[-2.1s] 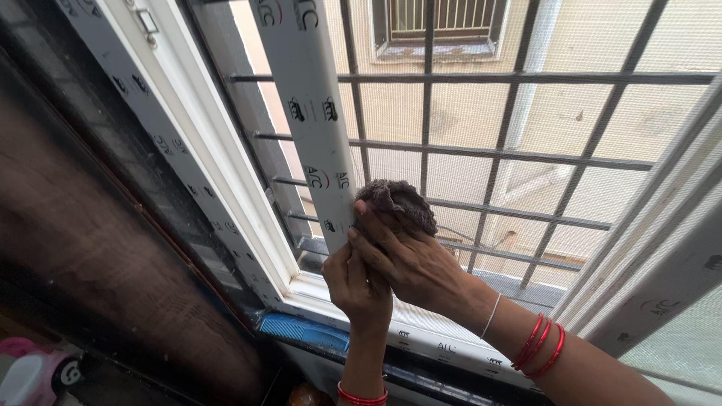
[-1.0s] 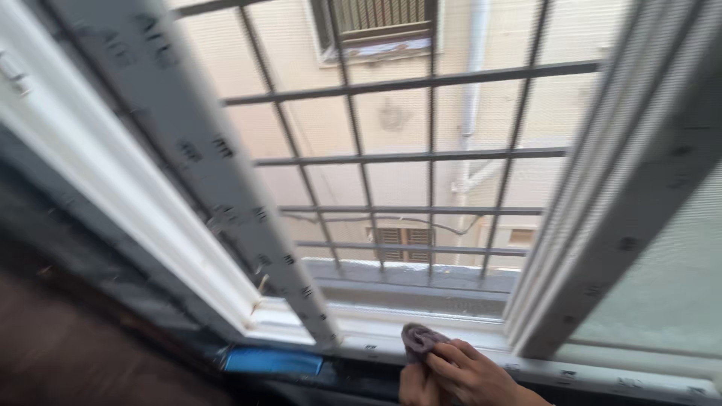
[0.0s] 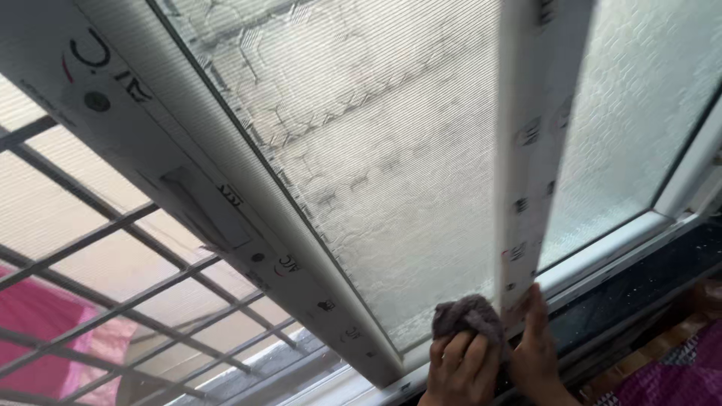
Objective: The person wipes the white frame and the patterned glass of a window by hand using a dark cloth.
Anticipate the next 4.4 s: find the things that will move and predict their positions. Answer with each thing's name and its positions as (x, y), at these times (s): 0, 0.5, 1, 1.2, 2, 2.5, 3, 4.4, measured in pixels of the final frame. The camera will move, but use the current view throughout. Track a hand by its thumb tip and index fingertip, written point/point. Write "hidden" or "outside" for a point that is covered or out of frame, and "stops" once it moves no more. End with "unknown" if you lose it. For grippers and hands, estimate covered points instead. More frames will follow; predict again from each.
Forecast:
dark grey cloth: (468, 323) (390, 367) (404, 370) (408, 377) (507, 339) (508, 340) (521, 367) (482, 366)
white-framed sliding mesh screen: (259, 192) (132, 245) (114, 286) (100, 300) (170, 312) stops
left hand: (497, 351)/(495, 338) (422, 385)/(415, 383) (435, 392)/(431, 383) (437, 391)/(434, 379) (520, 383)/(528, 355) (519, 377)/(519, 361) (532, 390)/(516, 388) (448, 382)/(451, 361)
right hand: (491, 328)/(539, 287) (412, 372)/(420, 359) (462, 328)/(445, 322) (469, 349)/(458, 323) (532, 347)/(525, 321) (548, 354)/(534, 348) (542, 372)/(520, 339) (497, 353)/(485, 344)

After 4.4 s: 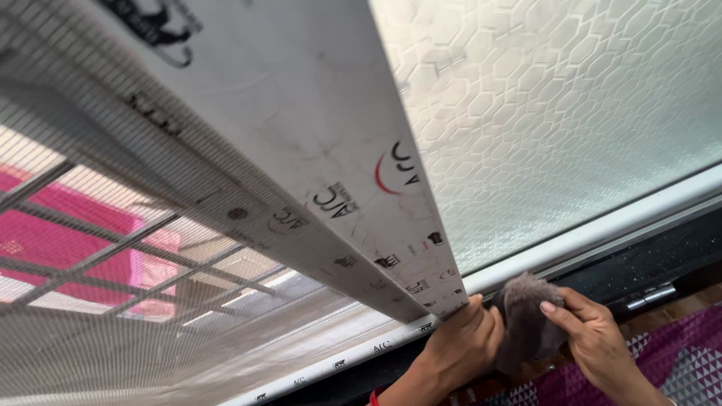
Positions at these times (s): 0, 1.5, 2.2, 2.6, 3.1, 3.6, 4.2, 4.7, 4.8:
dark grey cloth: (529, 319) (695, 224) (678, 232) (532, 304) (551, 282) (606, 249) (665, 262) (654, 268) (648, 266)
left hand: (489, 332)/(494, 312) (604, 272)/(601, 246) (604, 297)/(607, 271) (511, 334)/(504, 326) (546, 332)/(524, 299) (604, 311)/(573, 280) (647, 295)/(630, 261) (586, 304)/(581, 297) (584, 299)/(584, 290)
right hand: (548, 307)/(534, 296) (708, 173)/outside (643, 235)/(636, 228) (487, 320)/(463, 290) (546, 295)/(536, 284) (589, 257)/(590, 248) (707, 245)/(694, 234) (706, 237)/(694, 229) (697, 243)/(690, 236)

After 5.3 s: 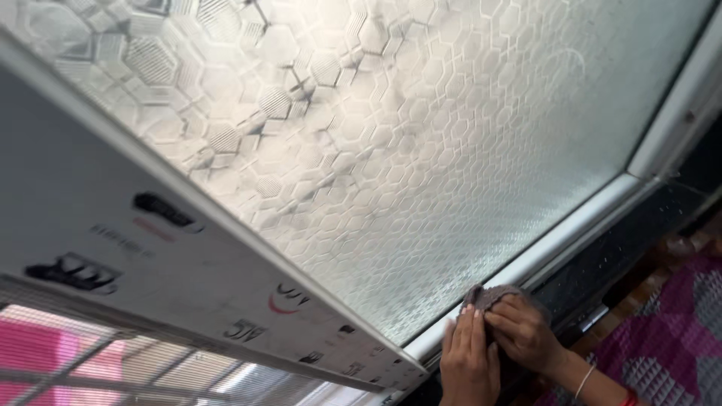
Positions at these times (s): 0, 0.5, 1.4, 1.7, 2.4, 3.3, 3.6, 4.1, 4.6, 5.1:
dark grey cloth: (503, 302) (499, 326) (522, 299) (534, 278) (581, 215) (622, 179) (637, 162) (656, 154) (663, 156) (662, 227)
left hand: (496, 346)/(477, 311) (487, 389)/(466, 346) (530, 356)/(505, 323) (553, 333)/(527, 302) (584, 261)/(571, 234) (615, 229)/(607, 196) (628, 213)/(622, 180) (638, 201)/(635, 173) (640, 198)/(638, 173) (663, 201)/(659, 191)
right hand: (490, 327)/(483, 314) (462, 352)/(460, 337) (504, 319)/(500, 312) (526, 294)/(526, 291) (570, 230)/(572, 228) (609, 192)/(609, 190) (626, 177)/(625, 173) (640, 174)/(640, 156) (635, 167)/(642, 152) (652, 186)/(660, 183)

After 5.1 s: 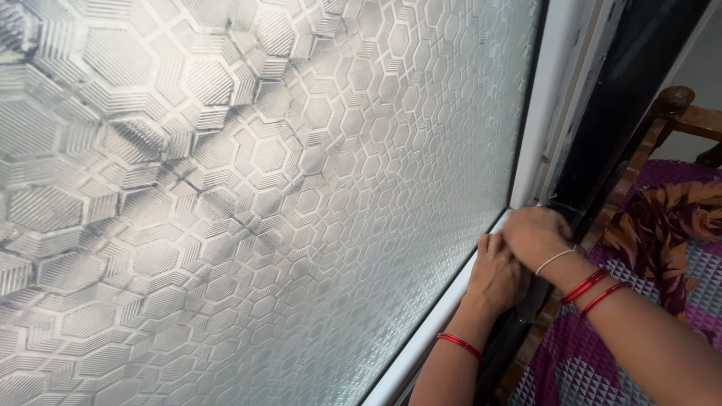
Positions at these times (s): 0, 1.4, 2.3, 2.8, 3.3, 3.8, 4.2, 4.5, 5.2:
dark grey cloth: (535, 288) (533, 247) (515, 232) (498, 278) (482, 282) (468, 279) (443, 306) (423, 327) (419, 324)
left hand: (527, 270)/(523, 257) (492, 253)/(485, 233) (494, 273)/(488, 254) (490, 308)/(486, 301) (470, 315)/(471, 314) (459, 323)/(444, 301) (438, 358)/(419, 334) (422, 374)/(399, 352) (428, 355)/(411, 334)
right hand: (521, 241)/(528, 235) (492, 254)/(496, 225) (498, 243)/(498, 234) (462, 298)/(455, 285) (480, 254)/(474, 248) (478, 287)/(461, 269) (450, 315)/(433, 304) (429, 332)/(413, 321) (430, 319)/(420, 314)

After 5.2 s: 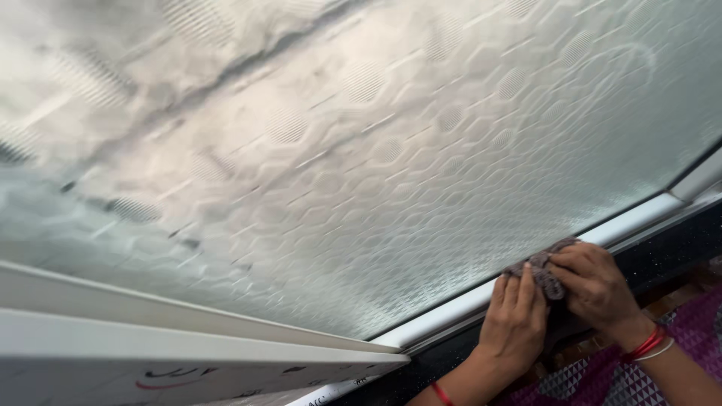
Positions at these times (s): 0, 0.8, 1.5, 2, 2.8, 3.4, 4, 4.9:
dark grey cloth: (546, 274) (439, 325) (497, 298) (433, 337) (428, 325) (495, 299) (583, 267) (614, 266)
left hand: (547, 306)/(534, 279) (451, 361)/(418, 332) (487, 321)/(482, 296) (459, 383)/(418, 350) (435, 351)/(419, 325) (482, 313)/(483, 296) (557, 287)/(565, 262) (579, 285)/(584, 260)
right hand: (558, 274)/(549, 265) (433, 340)/(429, 323) (500, 302)/(495, 288) (416, 353)/(409, 336) (428, 330)/(421, 321) (494, 298)/(497, 295) (577, 268)/(576, 263) (596, 265)/(590, 255)

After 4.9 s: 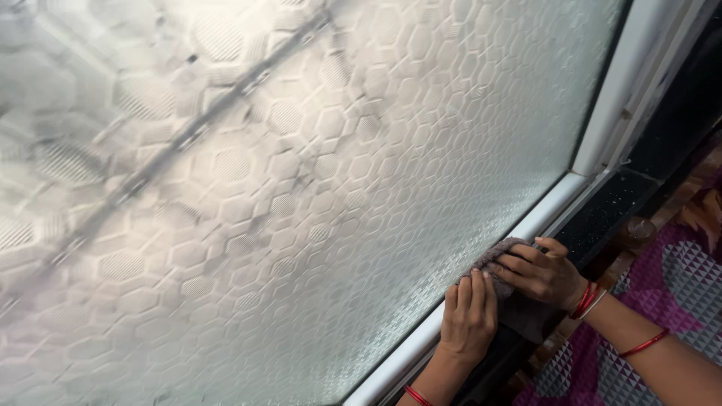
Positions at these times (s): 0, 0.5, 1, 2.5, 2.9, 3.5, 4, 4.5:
dark grey cloth: (510, 271) (529, 248) (565, 212) (527, 268) (425, 285) (338, 315) (286, 321) (364, 344)
left hand: (486, 296)/(484, 272) (513, 262)/(511, 242) (552, 233)/(551, 214) (507, 306)/(510, 278) (433, 373)/(390, 345) (393, 376)/(327, 373) (384, 375)/(319, 375) (386, 369)/(320, 373)
right hand: (498, 272)/(490, 265) (521, 247)/(515, 238) (558, 222)/(552, 213) (522, 298)/(521, 267) (397, 333)/(394, 299) (309, 379)/(277, 364) (260, 384)/(222, 383) (343, 388)/(313, 374)

